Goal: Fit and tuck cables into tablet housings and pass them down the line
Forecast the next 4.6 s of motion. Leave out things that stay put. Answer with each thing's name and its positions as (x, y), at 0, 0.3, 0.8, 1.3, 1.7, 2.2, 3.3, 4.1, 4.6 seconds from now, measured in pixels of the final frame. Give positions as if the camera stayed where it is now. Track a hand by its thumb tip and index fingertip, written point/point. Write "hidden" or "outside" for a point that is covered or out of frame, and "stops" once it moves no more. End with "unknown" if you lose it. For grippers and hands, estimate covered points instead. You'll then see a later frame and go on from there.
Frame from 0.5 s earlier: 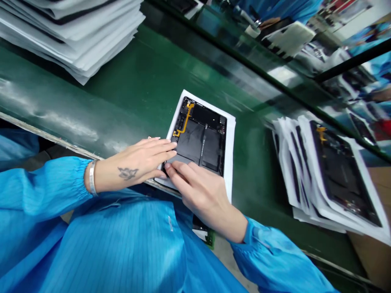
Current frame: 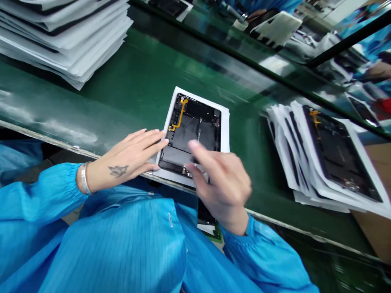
black pry stick: (216, 190) (233, 203) (217, 207) (192, 210) (219, 208) (202, 173) (207, 206) (225, 189) (219, 186)
left hand: (158, 166)/(167, 143) (150, 163)/(165, 156) (152, 163)/(165, 157) (152, 166)/(165, 160) (160, 167)/(170, 160) (166, 169)/(166, 163) (176, 171)/(179, 164) (164, 159)/(178, 158) (163, 165)/(172, 164)
right hand: (193, 162)/(188, 146) (207, 193)/(186, 168) (201, 190)/(183, 162) (177, 185)/(172, 171) (194, 179)/(188, 171) (179, 164)/(172, 167) (187, 183)/(180, 180) (202, 174)/(193, 174) (196, 173)/(188, 173)

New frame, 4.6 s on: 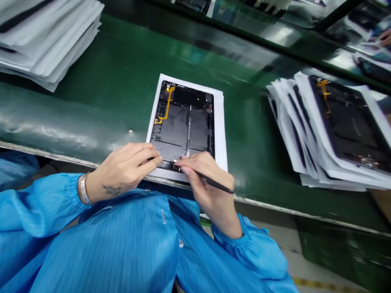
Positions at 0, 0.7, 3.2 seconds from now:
black pry stick: (209, 180) (232, 178) hidden
left hand: (150, 163)/(161, 160) (157, 132)/(147, 101) (153, 144)/(183, 145)
right hand: (184, 168)/(175, 169) (209, 162)/(194, 162) (373, 171)/(350, 160)

